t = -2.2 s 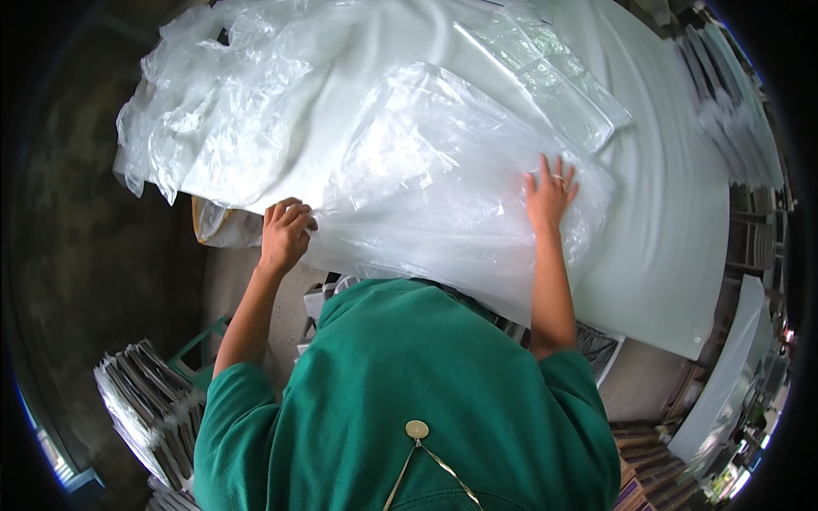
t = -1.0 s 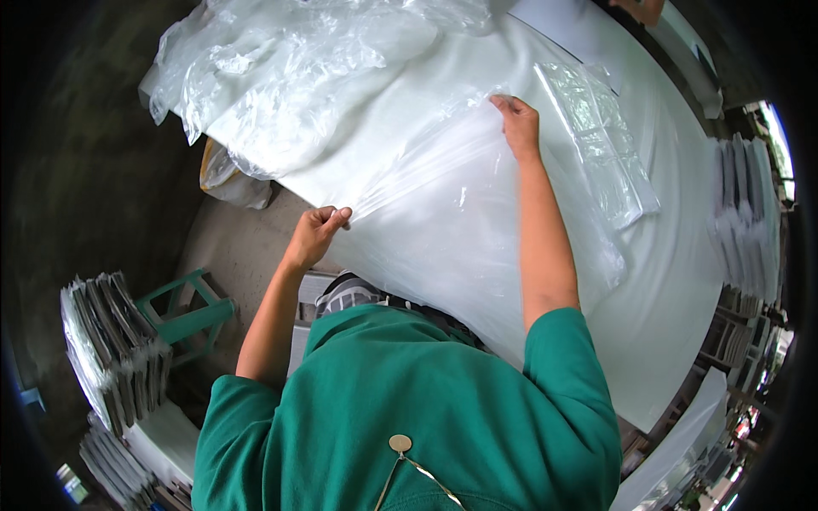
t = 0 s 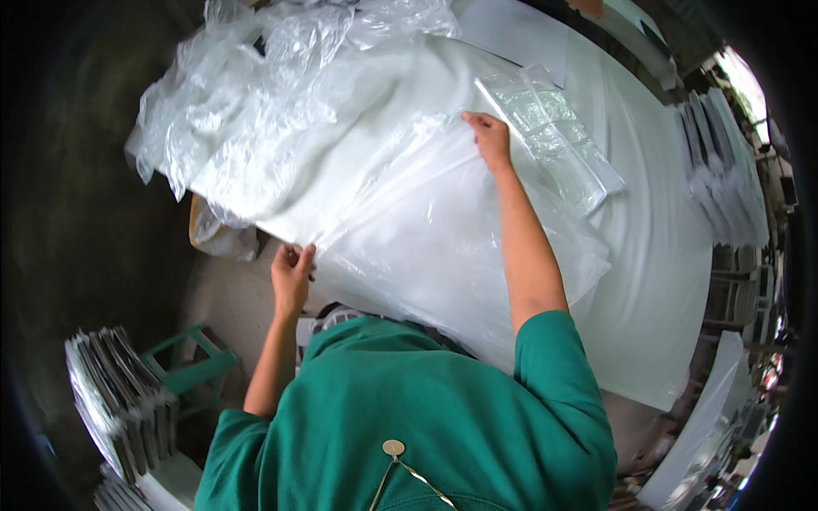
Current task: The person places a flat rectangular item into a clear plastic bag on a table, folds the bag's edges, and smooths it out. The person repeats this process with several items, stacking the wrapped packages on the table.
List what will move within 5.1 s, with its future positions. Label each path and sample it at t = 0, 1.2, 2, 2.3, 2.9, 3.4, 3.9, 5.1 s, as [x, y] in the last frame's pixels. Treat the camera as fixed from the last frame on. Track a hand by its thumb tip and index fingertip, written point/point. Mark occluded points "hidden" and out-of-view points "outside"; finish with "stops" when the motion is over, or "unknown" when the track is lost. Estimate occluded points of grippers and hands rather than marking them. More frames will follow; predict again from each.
clear plastic bag: hidden hidden hidden hidden [285, 141] [255, 130] [341, 153] [420, 124]
left hand: [312, 249]/[307, 260] [341, 241]/[322, 214] [440, 236]/[448, 200] [431, 144]/[428, 120] [262, 115]/[280, 121] [226, 88]/[233, 92] [279, 138]/[280, 137] [390, 91]/[414, 54]
right hand: [463, 116]/[462, 122] [393, 140]/[424, 111] [443, 264]/[475, 241] [445, 272]/[477, 246] [414, 212]/[442, 183] [373, 64]/[366, 77] [432, 175]/[444, 171] [513, 115]/[496, 70]

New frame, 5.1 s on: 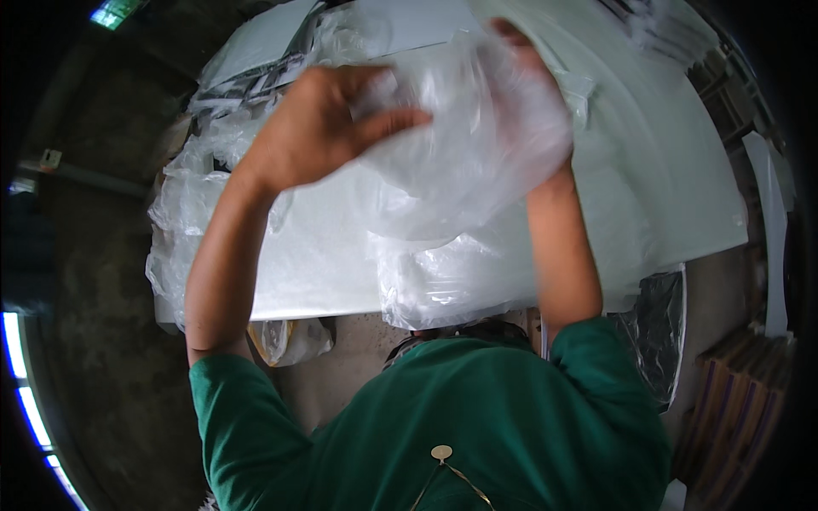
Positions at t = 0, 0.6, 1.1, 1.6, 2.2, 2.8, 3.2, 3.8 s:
clear plastic bag: [454, 141] [506, 154] [534, 193] [524, 195] [525, 222] stops
left hand: [413, 128]/[406, 86] [343, 115]/[344, 115] [402, 195]/[402, 204] [417, 202]/[424, 202] [394, 244]/[389, 262] [435, 242]/[413, 219] [479, 238]/[448, 198] [445, 162]/[428, 139]
right hand: [518, 93]/[474, 63] [626, 169]/[602, 156] [638, 148]/[626, 132] [611, 151]/[608, 148] [626, 224]/[627, 222] [565, 262]/[584, 230] [559, 183]/[575, 165] [553, 205]/[570, 182]

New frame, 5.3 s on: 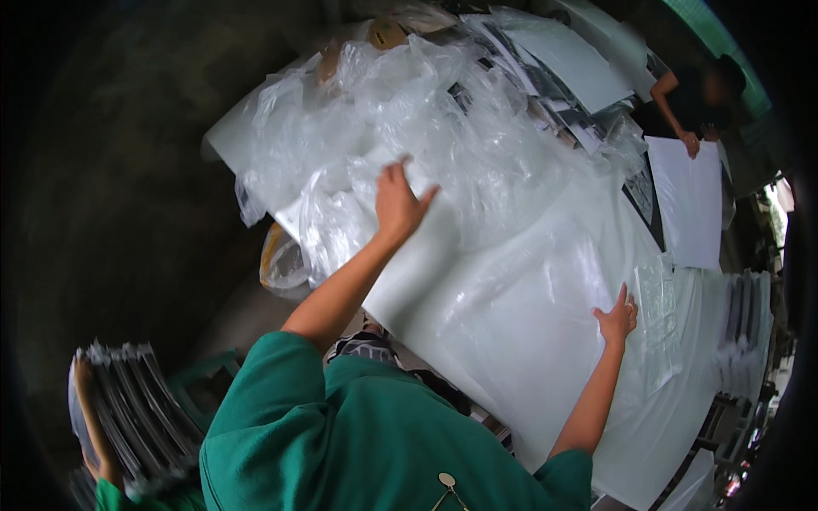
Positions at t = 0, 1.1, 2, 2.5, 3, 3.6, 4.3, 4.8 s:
clear plastic bag: [339, 217] [339, 217] [482, 261] [502, 323] [532, 335] [513, 315] [512, 307] [565, 66]
left hand: [435, 196]/[411, 167] [247, 107]/[224, 113] [417, 321]/[445, 289] [527, 244]/[518, 236] [535, 231]/[532, 217] [468, 173]/[459, 184] [514, 295]/[513, 242] [463, 96]/[467, 67]
right hand: [595, 309]/[619, 286] [414, 199]/[423, 185] [539, 248]/[533, 225] [558, 309]/[565, 296] [600, 304]/[606, 294] [622, 315]/[612, 306] [601, 317]/[593, 306] [610, 335]/[600, 320]

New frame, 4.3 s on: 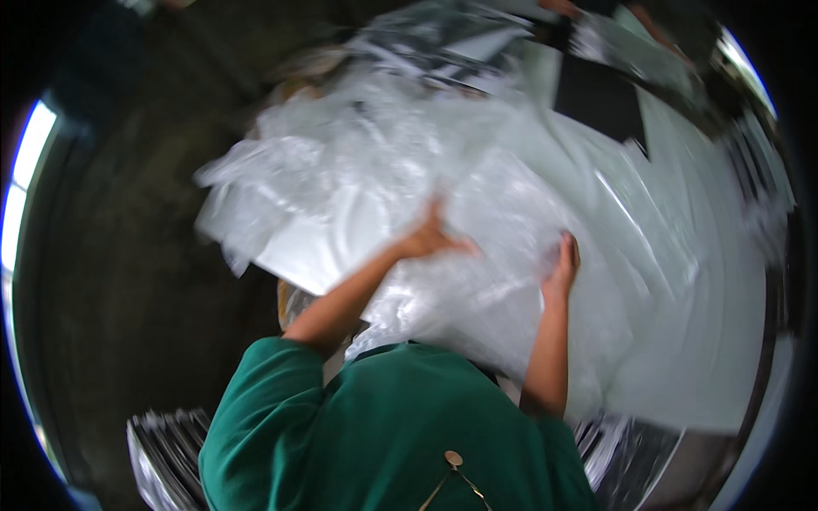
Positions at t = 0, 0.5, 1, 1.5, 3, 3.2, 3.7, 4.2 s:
clear plastic bag: [467, 262] [401, 39] [364, 108] hidden hidden hidden hidden hidden
clear plastic bag: [275, 172] [275, 172] [264, 184] [493, 233] [479, 276] [485, 264] [494, 234] [482, 217]
left hand: [448, 247]/[439, 203] [338, 111]/[325, 89] [252, 173]/[237, 186] [431, 292]/[442, 280] [503, 230]/[503, 210] [482, 198]/[471, 192] [400, 159]/[394, 167] [387, 116]/[400, 133]
right hand: [566, 236]/[556, 229] [596, 254]/[586, 245] [610, 260]/[593, 241] [519, 231]/[505, 219] [543, 205]/[539, 177] [557, 172]/[547, 173] [629, 163]/[619, 163] [618, 167]/[629, 178]

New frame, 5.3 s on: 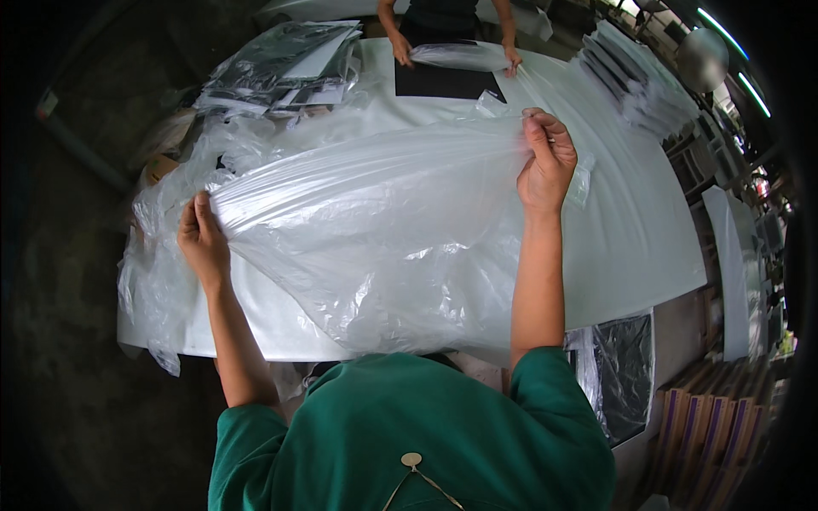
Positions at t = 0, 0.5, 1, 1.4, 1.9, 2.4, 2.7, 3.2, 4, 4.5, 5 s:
clear plastic bag: [390, 230] [341, 232] [432, 256] [441, 248] [448, 260] [407, 251] stops
clear plastic bag: hidden hidden hidden hidden hidden [287, 202] [287, 202] [287, 202] [254, 177] [262, 210] [255, 196]
left hand: [203, 194]/[209, 190] [256, 179]/[261, 168] [339, 178]/[330, 185] [346, 180]/[320, 182] [362, 188]/[338, 188] [426, 265]/[406, 216] [432, 271]/[409, 228] [335, 197]/[322, 185] [233, 309]/[228, 295] [197, 270]/[190, 265] [231, 219]/[210, 217]
right hand: [529, 122]/[534, 115] [424, 310]/[416, 283] [543, 200]/[543, 198] [533, 191]/[525, 192] [532, 273]/[539, 258] [419, 225]/[435, 186] [461, 220]/[479, 200] unknown

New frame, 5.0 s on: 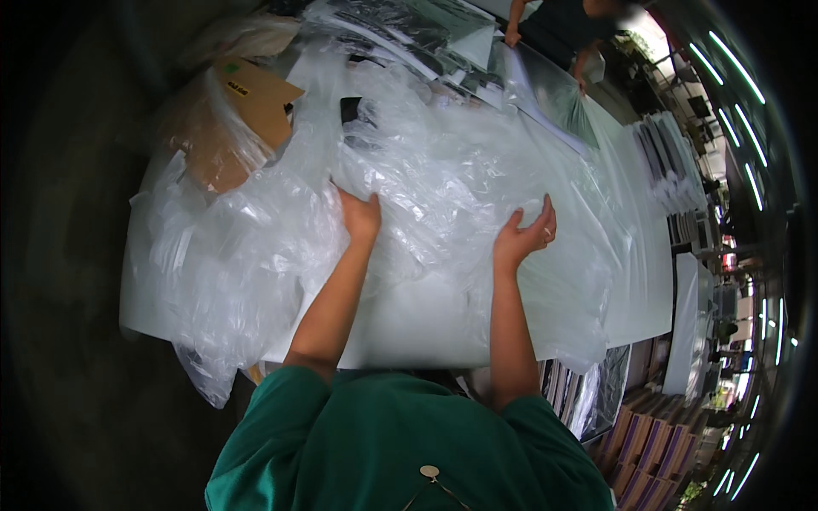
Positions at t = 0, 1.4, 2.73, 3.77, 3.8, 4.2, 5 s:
clear plastic bag: [441, 185] [554, 258] [531, 279] [513, 279] stops
left hand: [371, 190]/[336, 176] [545, 159]/[532, 159] [507, 208]/[490, 207] [524, 279]/[521, 245] [524, 279]/[521, 245] unknown
right hand: [530, 211]/[543, 202] [647, 273]/[640, 262] [615, 271]/[617, 273] [553, 282]/[568, 271] [560, 286]/[575, 276] [565, 294]/[580, 282] [565, 313]/[581, 310]

